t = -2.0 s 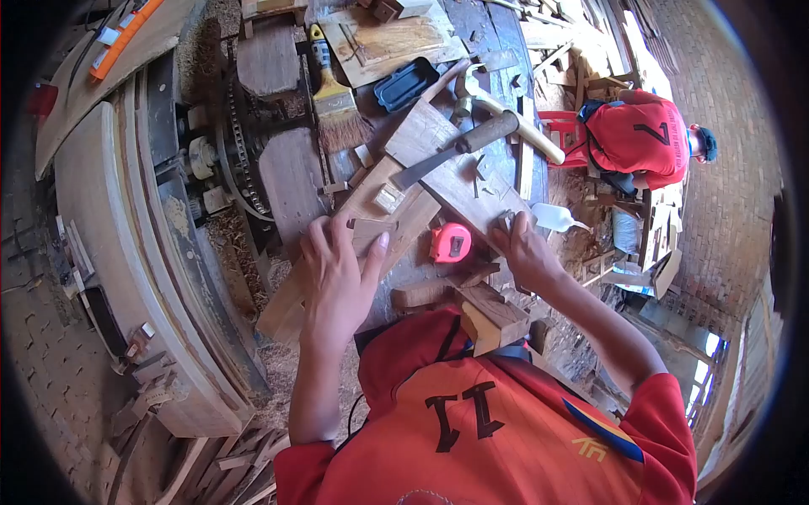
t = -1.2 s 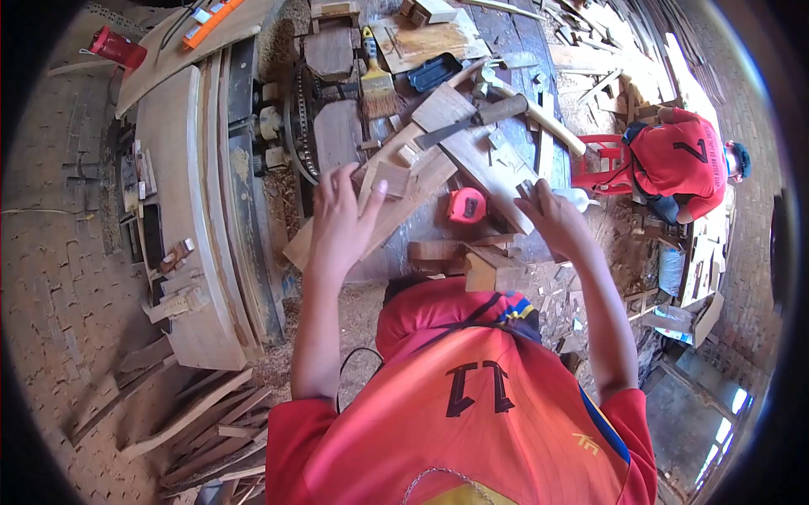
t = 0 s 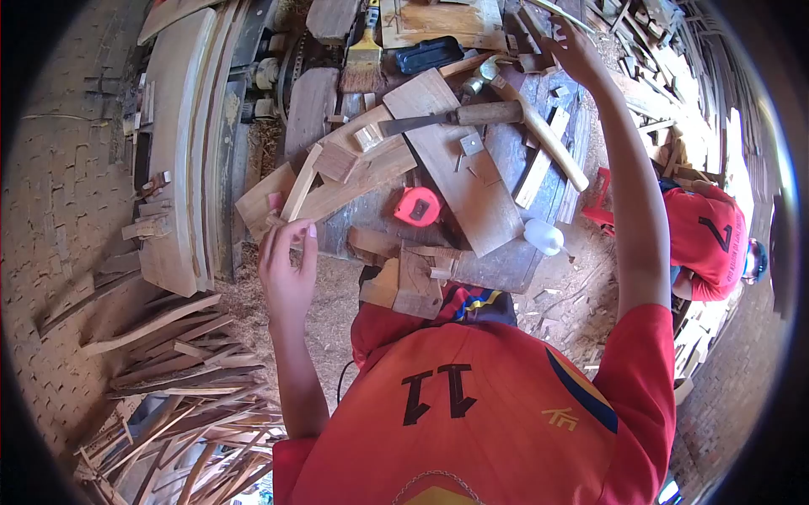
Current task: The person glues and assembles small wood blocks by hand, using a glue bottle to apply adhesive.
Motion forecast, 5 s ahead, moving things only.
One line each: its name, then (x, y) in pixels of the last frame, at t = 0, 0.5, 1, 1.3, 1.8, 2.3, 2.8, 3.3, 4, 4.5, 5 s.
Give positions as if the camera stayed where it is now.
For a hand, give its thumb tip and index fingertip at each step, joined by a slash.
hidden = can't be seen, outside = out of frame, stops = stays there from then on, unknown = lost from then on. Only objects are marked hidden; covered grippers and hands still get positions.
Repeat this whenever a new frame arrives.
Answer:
small pale wood block: (368, 136) (368, 136) (347, 150) (331, 161) (295, 189) (302, 332) (381, 390) (444, 419) (499, 426) (488, 420) (466, 350)
left hand: (313, 233)/(307, 225) (299, 220)/(295, 210) (281, 244)/(277, 234) (238, 270)/(231, 263) (223, 264)/(228, 246) (241, 334)/(276, 326) (341, 400)/(365, 396) (428, 432)/(435, 426) (484, 435)/(496, 421) (485, 433)/(485, 419) (421, 380)/(418, 368)
right hand: (546, 36)/(551, 20) (602, 162)/(599, 133) (383, 178)/(370, 139) (363, 153)/(337, 124) (281, 228)/(264, 182) (272, 373)/(279, 313) (375, 431)/(375, 385) (429, 443)/(444, 420) (493, 451)/(508, 428) (487, 441)/(496, 418) (463, 375)/(474, 346)

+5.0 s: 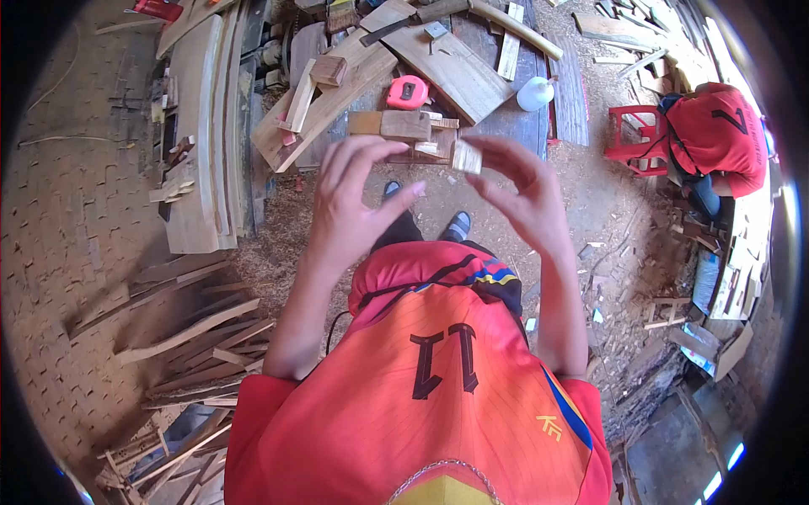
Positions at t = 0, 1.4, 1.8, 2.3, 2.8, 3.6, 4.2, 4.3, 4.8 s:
wooden assembly with curved foot: (404, 131) (404, 131) (404, 131) (404, 131) (404, 131) (420, 138) (432, 137) stops
small pale wood block: (466, 157) (446, 61) (460, 70) stops
thin metal nail: hidden hidden (425, 59) (365, 104) (361, 106) (364, 107) (391, 112) (391, 109) (384, 105)
left hand: (417, 187)/(402, 148) (290, 127)/(288, 110) (304, 123)/(304, 105) (349, 145)/(337, 110) (370, 140)/(362, 112) (378, 124)/(368, 116) stops
right hand: (471, 182)/(469, 139) (426, 52)/(446, 53) (434, 70)/(433, 58) (382, 115)/(376, 97) (377, 122)/(363, 101) (375, 123)/(362, 98) (419, 89)/(417, 61) (426, 83)/(424, 54) (435, 29)/(443, 6)

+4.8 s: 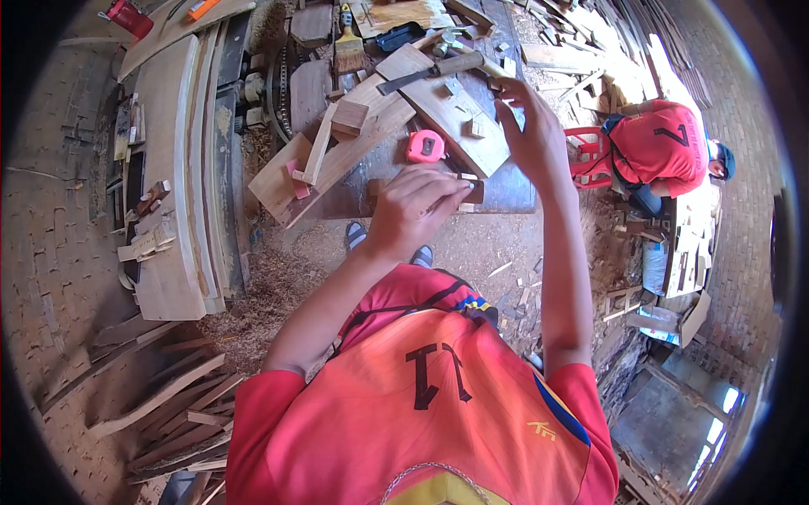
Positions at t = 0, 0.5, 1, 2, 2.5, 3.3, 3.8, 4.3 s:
claw hammer with wooden handle: (493, 72) (484, 63) (543, 13) (569, 236) (592, 250) (545, 243) (537, 242) (518, 205)
right hand: (502, 105)/(507, 83) (482, 71)/(484, 53) (547, 33)/(562, 18) (548, 266)/(578, 230) (561, 267)/(598, 238) (535, 270)/(551, 231) (523, 263)/(540, 222) (504, 227)/(525, 207)

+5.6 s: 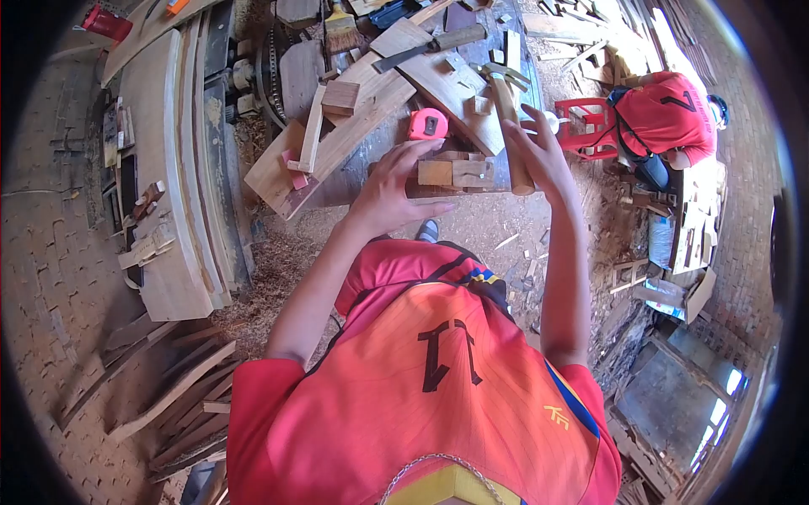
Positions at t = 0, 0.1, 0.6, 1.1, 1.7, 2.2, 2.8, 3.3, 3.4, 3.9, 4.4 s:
wooden assembly with curved foot: (450, 173) (451, 173) (443, 174) (449, 167) (455, 159) (432, 196) (422, 202) (413, 223) (413, 221) (408, 237) (379, 200)
thin metal nail: hidden hidden hidden hidden (531, 154) (509, 204) (499, 204) (479, 245) (479, 243) (474, 262) (460, 233)
left hand: (446, 204)/(439, 145) (452, 204)/(443, 146) (467, 193)/(465, 160) (452, 188)/(443, 130) (387, 169)/(412, 160) (367, 173)/(388, 166) (362, 187)/(373, 168) (346, 186)/(379, 173) (346, 186)/(378, 173) (348, 188)/(381, 181) (309, 175)/(353, 156)
right hand: (510, 122)/(524, 110) (520, 136)/(541, 113) (474, 184)/(482, 174) (483, 172)/(487, 164) (556, 147)/(534, 154) (525, 207)/(526, 199) (506, 215)/(505, 216) (489, 254)/(488, 256) (492, 248)/(490, 249) (487, 261)/(487, 278) (479, 254)/(472, 237)

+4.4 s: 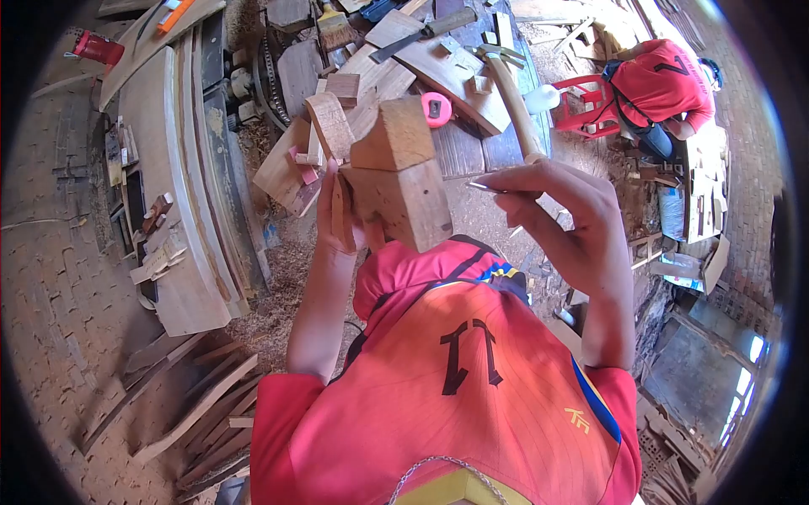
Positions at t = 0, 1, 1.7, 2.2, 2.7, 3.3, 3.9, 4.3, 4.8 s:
claw hammer with wooden handle: (513, 98) (513, 98) (513, 98) (513, 98) (513, 98) (513, 98) (513, 98) (513, 98) (582, 61)
wooden assembly with curved foot: (392, 181) (401, 183) (399, 190) (427, 156) (442, 157) (438, 148) (463, 147) (475, 150) (464, 147)
thin metal nail: (482, 187) (453, 180) (464, 186) (506, 151) hidden hidden hidden (485, 140) (478, 142)
left hand: (318, 163)/(362, 139) (349, 175)/(359, 156) (336, 165)/(362, 156) (368, 152)/(400, 145) (416, 168)/(439, 168) (436, 162)/(418, 123) (473, 155)/(468, 137) (479, 148)/(474, 143) (473, 152)/(470, 144)
right hand: (504, 207)/(495, 190) (483, 189)/(480, 176) (483, 196)/(484, 189) (473, 151)/(501, 110) (466, 163)/(479, 109) (463, 161)/(458, 119) (477, 178)/(469, 93) (533, 90)/(558, 81) (551, 121)/(564, 105)

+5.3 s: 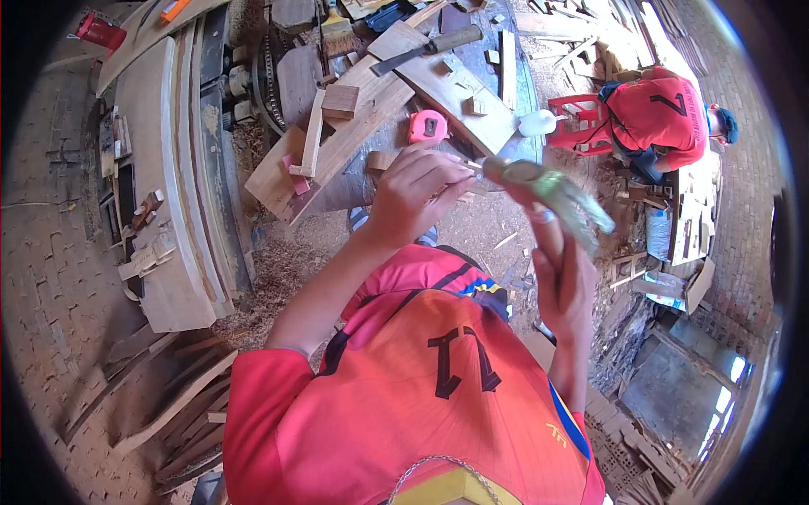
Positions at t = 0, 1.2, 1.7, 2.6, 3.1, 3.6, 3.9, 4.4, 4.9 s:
claw hammer with wooden handle: (546, 227) (545, 235) (540, 233) (525, 228) (526, 232) (531, 238) (539, 240) (532, 224) (533, 233)
wooden assembly with curved foot: (442, 173) (453, 180) (452, 179) (457, 177) (450, 175) (451, 174) (452, 173) (462, 180) (456, 176)
left hand: (466, 182)/(462, 178) (471, 180)/(466, 176) (463, 183)/(460, 170) (475, 193)/(466, 164) stops
right hand: (535, 251)/(550, 222) (536, 266)/(555, 231) (528, 258)/(553, 223) (519, 252)/(531, 225) (518, 258)/(541, 223) (523, 268)/(536, 235) (529, 260)/(543, 232) stops

